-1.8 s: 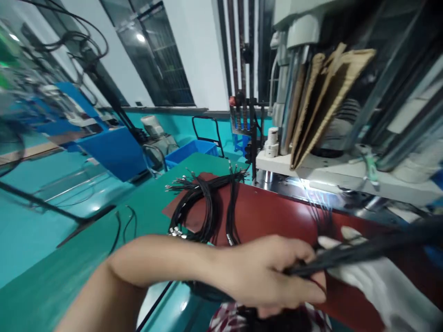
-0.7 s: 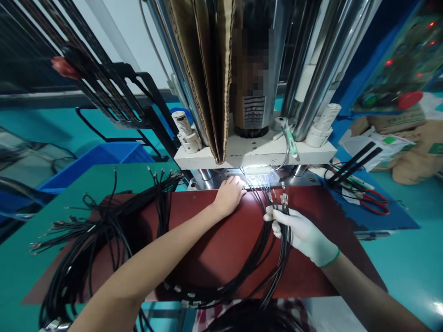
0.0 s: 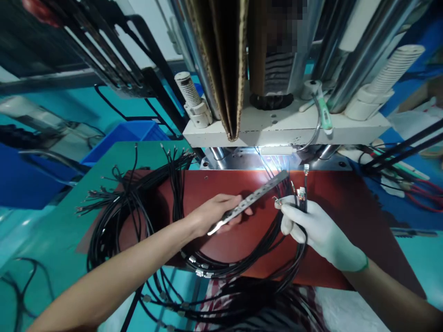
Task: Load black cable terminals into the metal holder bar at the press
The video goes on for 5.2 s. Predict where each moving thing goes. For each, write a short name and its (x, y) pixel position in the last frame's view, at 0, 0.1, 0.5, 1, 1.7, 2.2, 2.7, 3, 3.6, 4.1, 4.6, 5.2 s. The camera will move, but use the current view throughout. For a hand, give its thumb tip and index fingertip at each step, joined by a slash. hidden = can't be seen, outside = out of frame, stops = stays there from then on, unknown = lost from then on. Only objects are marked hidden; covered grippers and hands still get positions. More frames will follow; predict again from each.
slotted metal holder bar: (249, 201) (264, 198) (279, 193) (278, 187) (278, 187) (278, 187) (286, 184) (282, 185) (284, 188) (282, 194) (285, 198) (280, 199)
bunch of black cables with metal terminals: (300, 247) (299, 249) (293, 259) (287, 261) (295, 251) (292, 252) (291, 254) (293, 253) (295, 255) (287, 254) stops
left hand: (243, 197)/(247, 214) (259, 195)/(262, 211) (278, 190)/(274, 203) (277, 193)/(270, 201) (278, 189)/(270, 199) (276, 188)/(271, 200) (281, 199)/(269, 203) (279, 194)/(268, 202) (277, 194)/(270, 205) (281, 204)/(270, 210) (282, 209)/(270, 212) (278, 203)/(269, 212)
right hand: (280, 205)/(276, 210) (276, 210)/(273, 212) (268, 222)/(271, 234) (264, 221)/(269, 236) (279, 211)/(276, 211) (271, 214)/(275, 227) (270, 216)/(274, 219) (290, 227)/(294, 219) (289, 217)/(285, 227) (271, 218)/(272, 224) (271, 218)/(272, 222) (282, 225)/(282, 223)

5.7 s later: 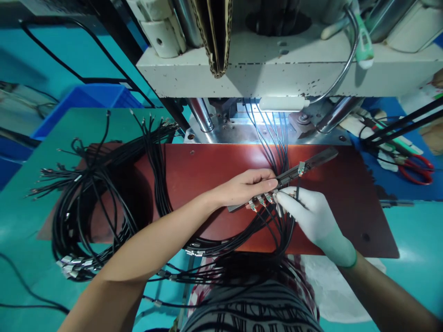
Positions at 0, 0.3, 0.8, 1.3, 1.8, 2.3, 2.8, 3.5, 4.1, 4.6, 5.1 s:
slotted metal holder bar: (284, 178) (283, 177) (281, 178) (280, 178) (281, 179) (278, 176) (280, 179) (277, 177) (278, 181) (276, 180) (272, 177)
bunch of black cables with metal terminals: (284, 235) (285, 235) (282, 236) (279, 237) (279, 236) (278, 234) (279, 236) (279, 230) (279, 232) (279, 229) (278, 225)
left hand: (280, 182)/(271, 192) (280, 181)/(269, 192) (278, 180)/(268, 191) (277, 180)/(268, 191) (277, 186)/(264, 193) (276, 182)/(262, 189) (276, 182)/(266, 192) (276, 184)/(263, 190) (276, 185)/(264, 193) (276, 186)/(261, 190) (273, 181)/(257, 187)
right hand: (279, 195)/(282, 210) (278, 207)/(278, 201) (282, 198)/(275, 200) (274, 195)/(276, 210) (270, 195)/(277, 216) (280, 202)/(282, 195) (282, 190)/(283, 200) (293, 193)/(294, 186) (288, 184)/(287, 195) (309, 180)/(300, 182) (300, 181)/(301, 195)

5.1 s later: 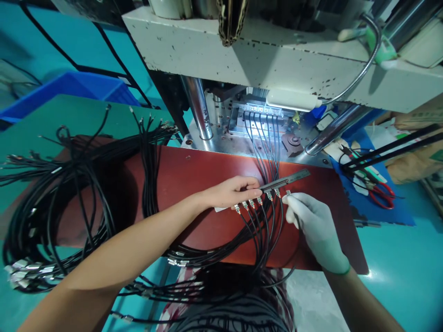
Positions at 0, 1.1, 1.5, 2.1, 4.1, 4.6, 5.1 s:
slotted metal holder bar: (264, 189) (263, 192) (264, 194) (268, 195) (270, 198) stops
bunch of black cables with metal terminals: (266, 236) (267, 237) (268, 238) (273, 236) (277, 234) stops
bunch of black cables with molded plugs: (244, 234) (244, 234) (244, 234) (244, 234) (267, 177) (261, 232) (146, 244)
left hand: (265, 193)/(250, 198) (266, 196)/(252, 200) (265, 198)/(252, 200) (271, 200)/(255, 202) (274, 156)/(273, 162) (265, 209)/(268, 226) (126, 199)/(165, 218)
right hand: (289, 195)/(288, 208) (272, 205)/(276, 203) (274, 202)/(277, 207) (298, 195)/(290, 186) unknown

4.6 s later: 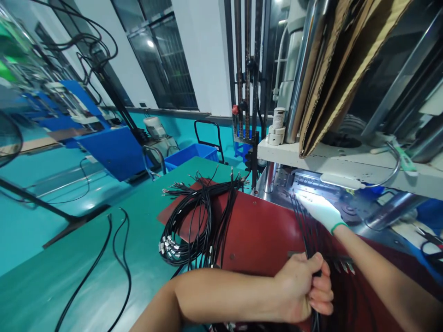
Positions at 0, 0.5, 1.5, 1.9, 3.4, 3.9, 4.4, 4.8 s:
bunch of black cables with molded plugs: (317, 277) (255, 239) (259, 244) stops
slotted metal holder bar: hidden hidden (306, 217) (302, 215) (306, 218) (308, 218) (315, 218) (318, 219)
white plastic sprue: hidden hidden (337, 197) (325, 219) hidden hidden hidden hidden
left hand: (320, 256)/(324, 270) (260, 213)/(261, 231) (285, 214)/(286, 210) (284, 213)/(287, 209) (284, 213)/(285, 210) (284, 206)/(287, 206) (313, 216)/(307, 218) (311, 215)/(307, 219)

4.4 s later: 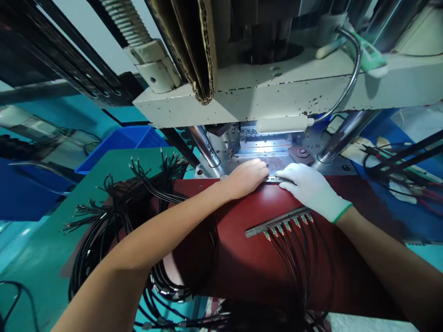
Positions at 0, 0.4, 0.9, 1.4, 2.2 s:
slotted metal holder bar: (279, 220) (279, 220) (279, 220) (279, 220) (302, 176)
bunch of black cables with metal terminals: (299, 260) (299, 260) (299, 260) (299, 260) (280, 252)
left hand: (269, 177)/(265, 179) (267, 176)/(265, 181) (257, 182)/(256, 177) (273, 192)/(271, 185) (270, 190)/(271, 187)
right hand: (281, 182)/(277, 176) (282, 181)/(278, 177) (282, 181)/(279, 177) (296, 182)/(288, 177) outside/(263, 271)

